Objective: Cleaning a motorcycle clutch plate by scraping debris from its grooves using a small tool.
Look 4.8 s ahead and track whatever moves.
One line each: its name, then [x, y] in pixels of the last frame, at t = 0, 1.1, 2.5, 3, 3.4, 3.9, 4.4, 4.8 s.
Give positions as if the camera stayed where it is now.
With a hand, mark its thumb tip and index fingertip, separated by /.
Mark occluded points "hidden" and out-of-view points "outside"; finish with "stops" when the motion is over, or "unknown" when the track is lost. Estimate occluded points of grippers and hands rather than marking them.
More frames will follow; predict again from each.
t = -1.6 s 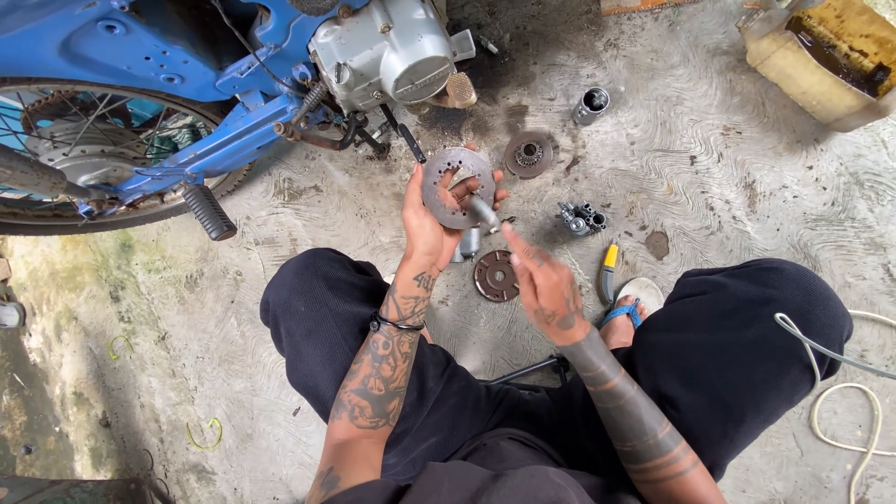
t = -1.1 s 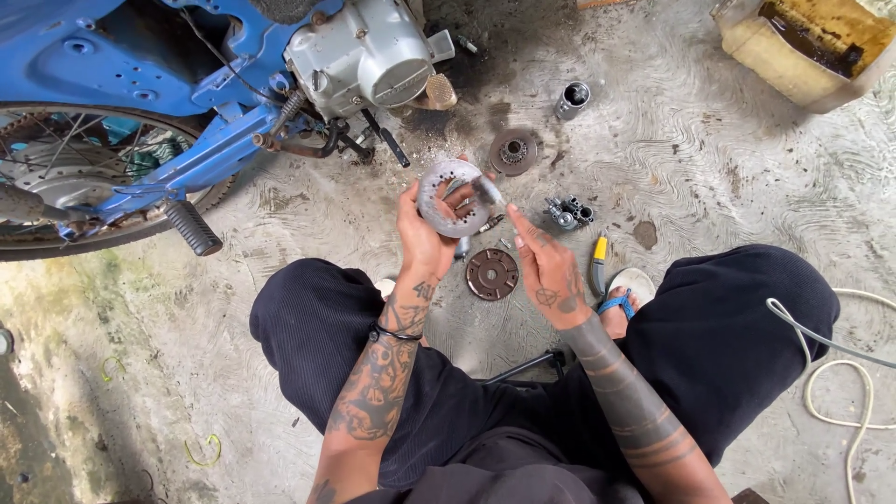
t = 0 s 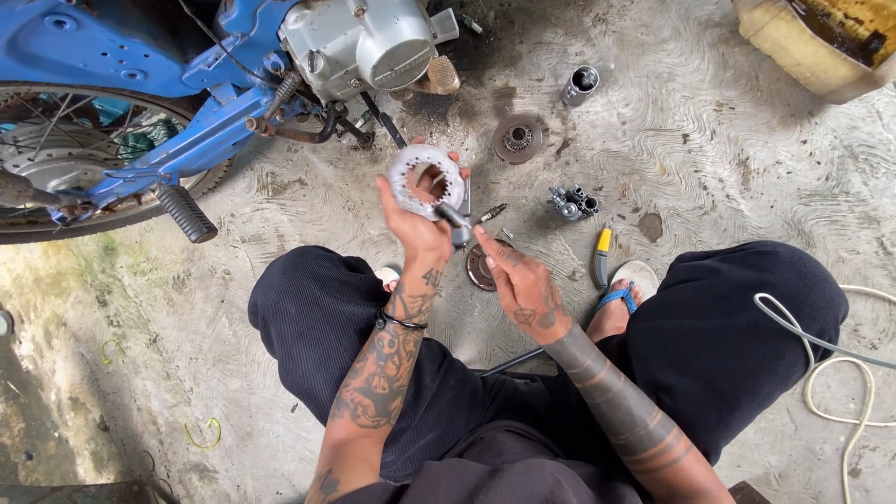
ring-shaped metal clutch plate: [426, 181] [441, 181] [489, 198] [441, 186] [492, 209] [439, 183] [472, 194] [469, 204]
small toothbrush with dark bristles: [468, 227] [484, 213] [501, 209] [490, 211] [507, 197] [482, 216] [492, 216] [504, 197]
left hand: [379, 175]/[421, 145] [384, 177]/[437, 156] [458, 180]/[493, 166] [394, 181]/[442, 164] [459, 196]/[485, 182] [396, 179]/[441, 156] [447, 182]/[471, 162] [422, 197]/[462, 180]
right hand: [494, 257]/[476, 224] [510, 247]/[493, 215] [517, 244]/[506, 209] [511, 247]/[499, 210] [521, 237]/[511, 200] [505, 251]/[492, 215] [511, 249]/[502, 215] [519, 239]/[512, 201]

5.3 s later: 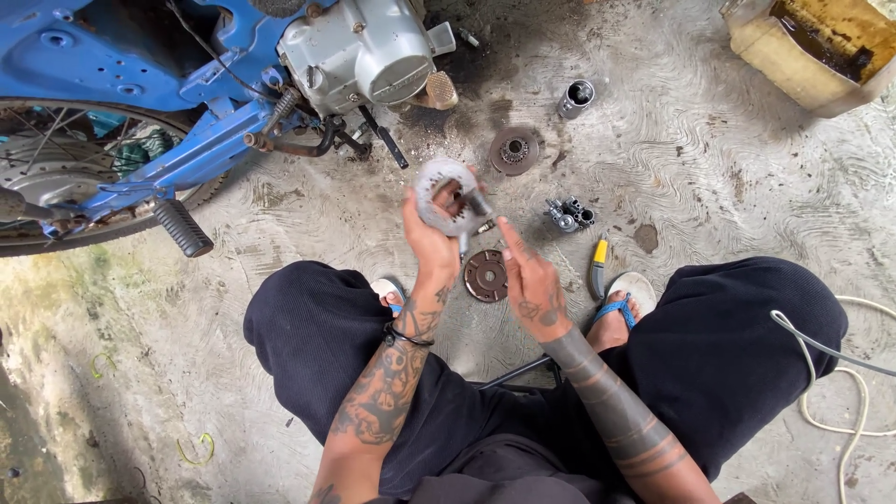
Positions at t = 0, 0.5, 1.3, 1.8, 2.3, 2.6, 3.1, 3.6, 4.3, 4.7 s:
ring-shaped metal clutch plate: [449, 196] [435, 189] [482, 212] [470, 213] [455, 209] [452, 197] [456, 196] [467, 202] [432, 186] [454, 198]
small toothbrush with dark bristles: [491, 216] [478, 228] [512, 205] [506, 209] [494, 211] [469, 236] [469, 231] [476, 231] [482, 221] [468, 235]
left hand: [407, 188]/[446, 169] [399, 185]/[429, 162] [441, 202]/[468, 191] [433, 200]/[466, 186] [410, 206]/[443, 185] [410, 191]/[444, 169] [416, 184]/[450, 165] [427, 185]/[461, 177] [395, 180]/[432, 166] [422, 179]/[455, 179]
right hand: [515, 253]/[507, 217] [503, 264]/[491, 228] [524, 244]/[520, 205] [517, 250]/[513, 211] [514, 249]/[506, 212] [494, 270]/[482, 237] [496, 264]/[486, 230] [500, 260]/[489, 225] [504, 258]/[494, 225] [493, 269]/[482, 236]

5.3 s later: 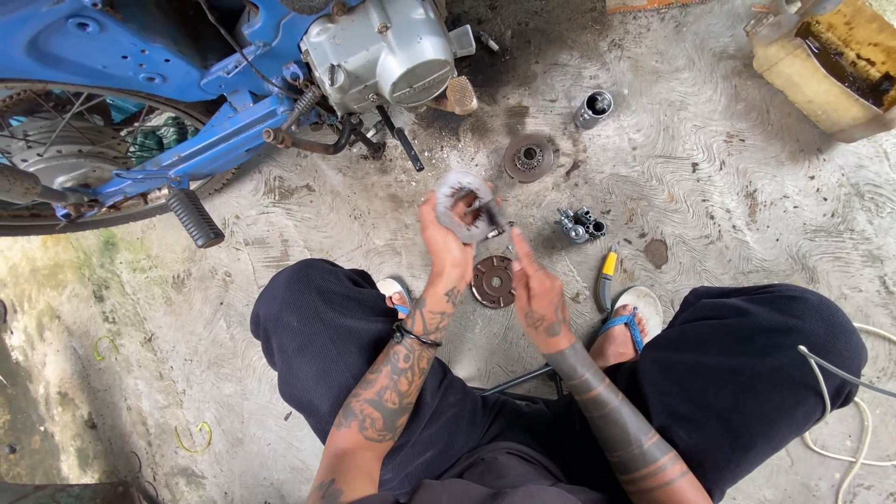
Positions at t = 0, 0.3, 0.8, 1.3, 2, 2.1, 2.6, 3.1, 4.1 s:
ring-shaped metal clutch plate: [465, 206] [481, 210] [490, 220] [482, 217] [486, 224] [506, 234] [501, 237] [513, 241] [463, 277]
small toothbrush with dark bristles: [504, 228] [486, 242] [495, 247] [492, 243] [521, 222] [522, 222] [510, 231] [435, 320] [387, 480]
left hand: [431, 193]/[466, 181] [449, 193]/[475, 185] [458, 201]/[490, 201] [455, 199]/[478, 195] [451, 195]/[482, 198] [473, 207]/[492, 217] [471, 206]/[497, 216] [530, 243]/[516, 226] [478, 281]/[463, 262]
right hand: [520, 266]/[517, 231] [513, 273]/[505, 239] [517, 280]/[510, 244] [515, 277]/[508, 243] [532, 259]/[530, 222] [532, 262]/[529, 224] [523, 268]/[518, 230] [451, 332]/[446, 336] outside

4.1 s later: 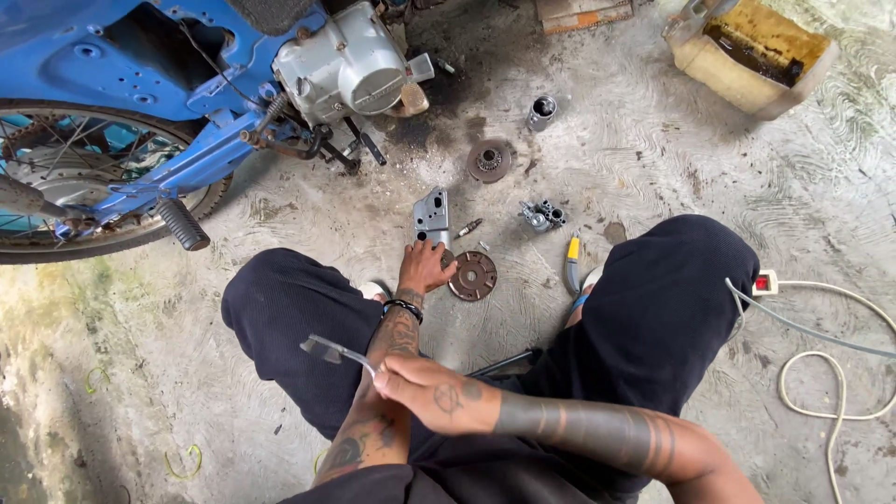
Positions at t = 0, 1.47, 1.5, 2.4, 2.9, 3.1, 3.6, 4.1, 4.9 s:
ring-shaped metal clutch plate: [440, 260] [420, 253] [420, 255] [414, 253] [437, 194] [438, 180] [446, 168] [444, 175] [446, 181]
small toothbrush with dark bristles: [358, 360] [355, 396] [364, 388] [342, 459] [478, 146] [476, 161] [467, 170] [461, 173] [457, 181]
left hand: [454, 262]/[439, 248] [432, 254]/[414, 243] [431, 253]/[414, 243] [427, 250]/[408, 241] [408, 168]/[441, 164] [396, 159]/[433, 161] [409, 153]/[438, 131] [397, 150]/[450, 138] [400, 151]/[457, 144]
right hand: [378, 389]/[383, 405] [378, 420]/[379, 429] [380, 415]/[383, 427] [380, 485]/[384, 494] [489, 173]/[471, 180] [494, 186]/[477, 172] [483, 201]/[471, 164] [491, 199]/[475, 172] [486, 193]/[467, 169]

